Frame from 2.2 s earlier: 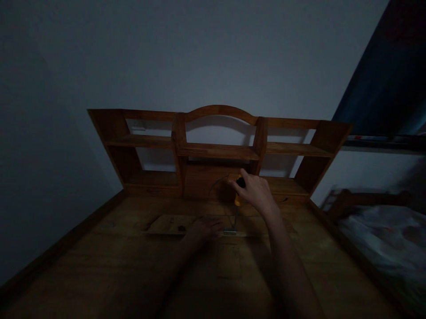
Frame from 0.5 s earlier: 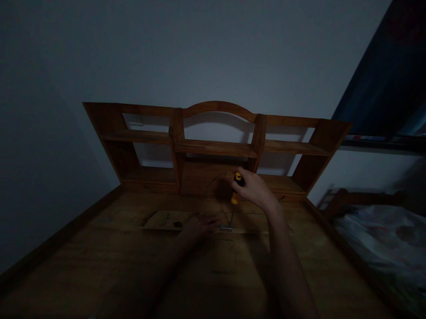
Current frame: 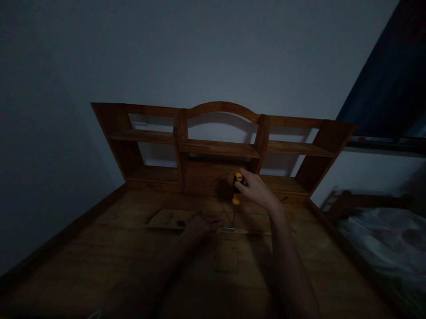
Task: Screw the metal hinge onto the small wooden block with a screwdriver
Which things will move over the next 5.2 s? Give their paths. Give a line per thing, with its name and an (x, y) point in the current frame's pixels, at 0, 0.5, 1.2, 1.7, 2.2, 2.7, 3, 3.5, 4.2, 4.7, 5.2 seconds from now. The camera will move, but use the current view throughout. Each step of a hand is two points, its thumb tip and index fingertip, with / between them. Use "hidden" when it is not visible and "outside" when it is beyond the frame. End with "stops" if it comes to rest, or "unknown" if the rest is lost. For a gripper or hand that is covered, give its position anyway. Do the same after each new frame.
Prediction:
right hand: (235, 181)/(235, 179) (237, 180)/(240, 179) (237, 178)/(241, 178) (237, 177)/(238, 174) (235, 181)/(237, 173) (235, 177)/(233, 169) (235, 178)/(235, 168) (236, 177)/(234, 172) (236, 184)/(231, 172) stops

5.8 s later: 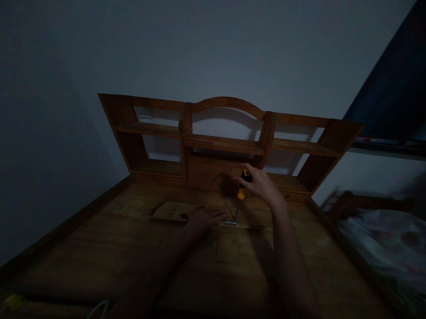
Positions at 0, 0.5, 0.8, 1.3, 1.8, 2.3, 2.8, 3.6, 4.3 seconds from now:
left hand: (219, 225)/(227, 216) (220, 224)/(228, 215) (219, 225)/(227, 216) (219, 224)/(227, 217) (219, 224)/(226, 218) (219, 224)/(226, 218) (218, 225)/(226, 218) (219, 225)/(226, 218) (221, 226)/(234, 221)

